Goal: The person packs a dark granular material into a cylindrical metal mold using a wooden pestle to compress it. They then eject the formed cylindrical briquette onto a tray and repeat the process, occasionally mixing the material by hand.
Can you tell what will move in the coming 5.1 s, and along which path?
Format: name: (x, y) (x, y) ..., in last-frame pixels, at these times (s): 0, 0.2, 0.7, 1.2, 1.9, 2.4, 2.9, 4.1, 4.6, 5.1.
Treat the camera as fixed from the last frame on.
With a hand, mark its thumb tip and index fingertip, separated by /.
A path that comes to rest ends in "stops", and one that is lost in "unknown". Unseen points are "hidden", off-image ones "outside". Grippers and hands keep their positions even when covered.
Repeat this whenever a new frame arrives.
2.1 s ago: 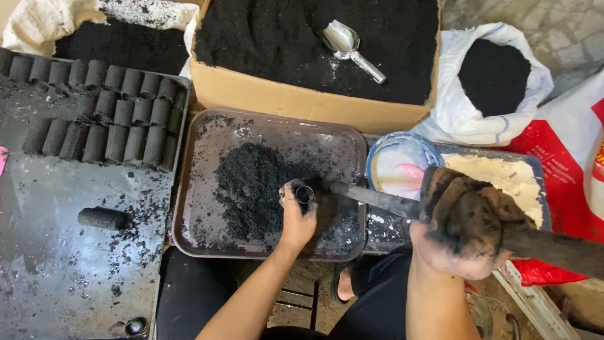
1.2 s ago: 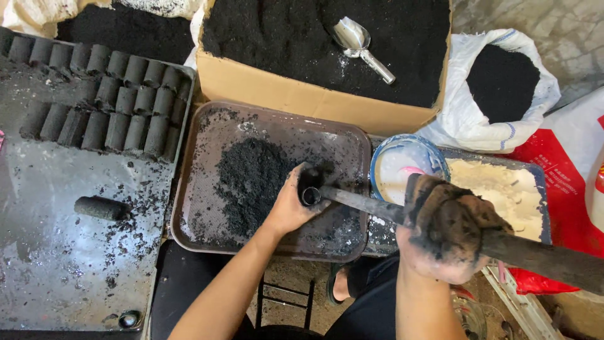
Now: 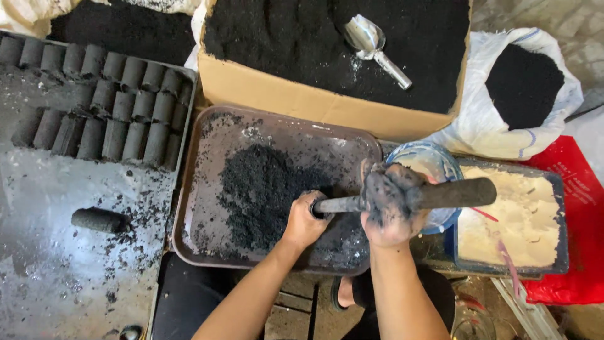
long wooden pestle: (396, 199) (386, 202) (364, 214) (473, 269) (398, 265) (395, 207) (391, 203) (395, 269) (406, 220) (394, 208)
left hand: (331, 211)/(325, 207) (332, 211)/(326, 207) (331, 210)/(328, 204) (339, 218)/(327, 210) (330, 223)/(328, 205) (330, 219)/(326, 203) (330, 219)/(325, 204) (323, 225)/(321, 201) (326, 218)/(322, 207) (327, 220)/(320, 201)
right hand: (373, 178)/(375, 184) (359, 183)/(363, 188) (340, 205)/(344, 197) (436, 254)/(455, 255) (383, 249)/(389, 243) (395, 195)/(382, 180) (375, 188)/(371, 176) (392, 255)/(405, 248) (414, 208)/(412, 182) (373, 211)/(384, 193)

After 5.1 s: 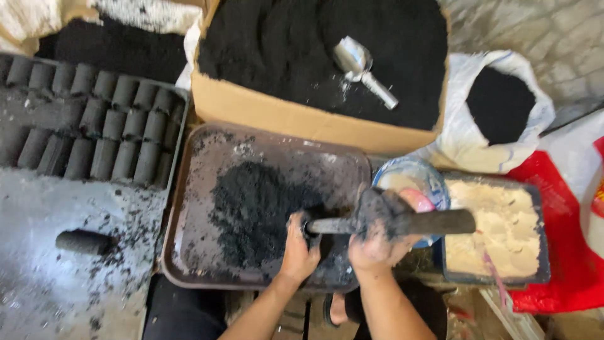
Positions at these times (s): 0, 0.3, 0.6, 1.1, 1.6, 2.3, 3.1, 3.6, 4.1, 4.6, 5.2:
long wooden pestle: (382, 225) (415, 253) (484, 284) (498, 299) (457, 310) (378, 264) (380, 242) (361, 206) (365, 202) (370, 251) (411, 253)
left hand: (318, 237)/(310, 218) (319, 236)/(310, 216) (323, 242)/(310, 220) (336, 254)/(324, 199) (325, 226)/(320, 224) (322, 221)/(316, 224) (321, 219)/(317, 223) (324, 229)/(317, 224) (327, 228)/(319, 228) (324, 228)/(320, 227) (326, 235)/(318, 228)
right hand: (363, 228)/(373, 210) (407, 262)/(429, 236) (548, 301)/(525, 295) (549, 304)/(528, 311) (486, 306)/(473, 303) (356, 248)/(382, 227) (390, 238)/(393, 240) (373, 191)/(383, 189) (358, 201)/(377, 179) (341, 238)/(363, 247) (404, 236)/(413, 231)

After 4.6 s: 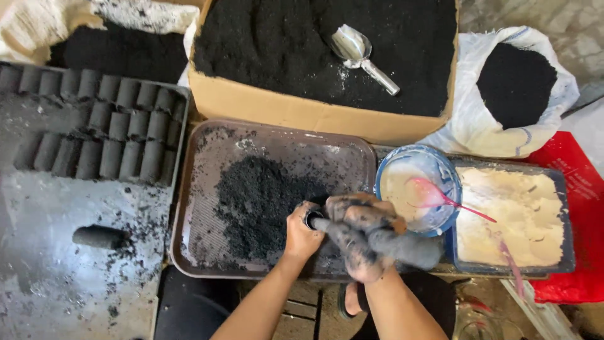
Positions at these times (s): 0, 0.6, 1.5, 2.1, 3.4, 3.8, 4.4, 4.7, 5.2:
cylindrical metal mold: (312, 219) (314, 218) (238, 224) (198, 251) (121, 243) (127, 235) (126, 233) stops
long wooden pestle: (363, 238) (406, 239) (414, 289) (396, 323) (269, 271) (246, 292) (227, 296) (225, 296) (219, 296)
left hand: (327, 215)/(322, 215) (327, 223)/(319, 216) (218, 211)/(233, 209) (179, 232)/(191, 248) (126, 226)/(134, 233) (132, 217)/(135, 224) stops
right hand: (333, 225)/(356, 234) (398, 221)/(407, 216) (395, 284)/(399, 287) (395, 311)/(379, 287) (298, 287)/(296, 276) (263, 318)/(267, 291) (251, 325)/(256, 302) (247, 323)/(257, 315) (244, 325)/(241, 312)

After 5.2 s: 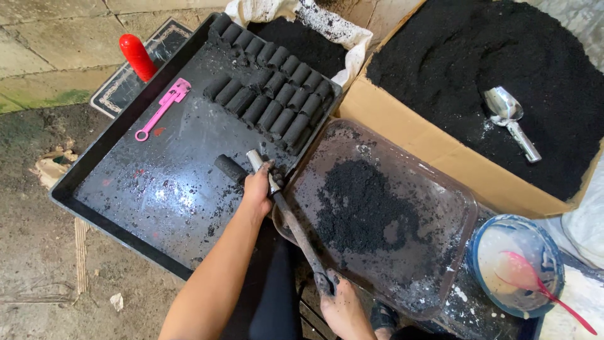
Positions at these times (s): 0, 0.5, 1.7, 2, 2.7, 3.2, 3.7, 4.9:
long wooden pestle: (312, 260) (313, 261) (307, 260) (306, 259) (306, 260) (304, 260) (302, 260) (300, 257)
right hand: (329, 293)/(323, 283) (325, 293)/(325, 291) (318, 292)/(314, 289) (318, 293)/(312, 289) (317, 293)/(313, 288) (311, 283)/(308, 285) (312, 289)/(317, 286) (310, 286)/(308, 284)

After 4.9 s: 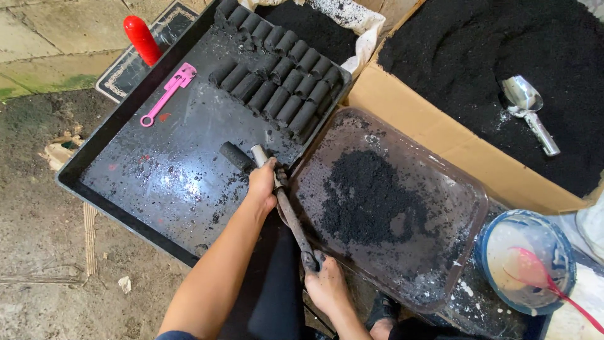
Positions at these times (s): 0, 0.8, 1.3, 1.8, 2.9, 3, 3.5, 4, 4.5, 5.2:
cylindrical metal mold: (266, 167) (270, 173) (282, 181) (318, 199) (401, 179) (409, 194) (391, 187) (347, 175) (412, 239) (447, 265)
long wooden pestle: (305, 246) (302, 241) (305, 234) (335, 263) (407, 308) (406, 301) (401, 296) (443, 256) (453, 252) (451, 252)
left hand: (277, 159)/(273, 164) (280, 165)/(277, 171) (293, 175)/(291, 182) (334, 196)/(329, 203) (427, 189)/(419, 188) (435, 208)/(422, 201) (421, 209)/(409, 195) (370, 188)/(362, 176) (423, 265)/(406, 237) (439, 283)/(432, 275)
right hand: (313, 275)/(312, 273) (308, 265)/(306, 262) (307, 243)/(307, 244) (339, 269)/(331, 269) outside outside (432, 335)/(427, 332) (446, 279)/(446, 281) (470, 278)/(491, 278) (471, 284)/(487, 278)

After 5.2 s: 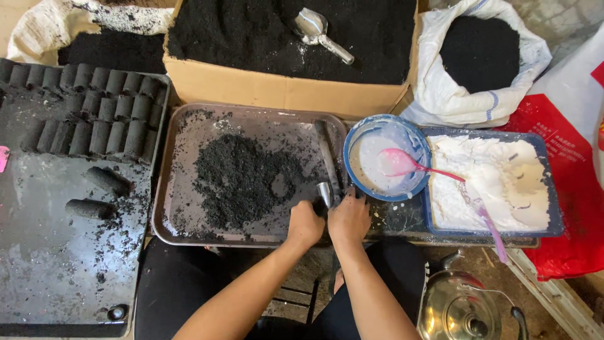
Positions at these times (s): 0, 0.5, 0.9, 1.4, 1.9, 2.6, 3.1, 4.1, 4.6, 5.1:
pile of damp charcoal mixture: (242, 181) (242, 181) (242, 181) (229, 173) (231, 166) (234, 172) (239, 165) (226, 169) (224, 170) (227, 159)
left hand: (319, 218)/(315, 214) (316, 210)/(314, 208) (306, 214)/(302, 214) (247, 223)/(193, 192) (244, 200)/(204, 158) (227, 226)/(201, 165) (223, 164)/(196, 135) (189, 233)/(200, 226) (216, 223)/(195, 164) (225, 174)/(193, 146)
right hand: (339, 205)/(352, 192) (323, 203)/(331, 188) (296, 190)/(299, 183) (255, 173)/(259, 156) (248, 181)/(250, 159) (258, 186)/(266, 160) (259, 147)/(267, 146) (265, 226)/(265, 207) (251, 188)/(267, 171) (259, 157)/(269, 145)

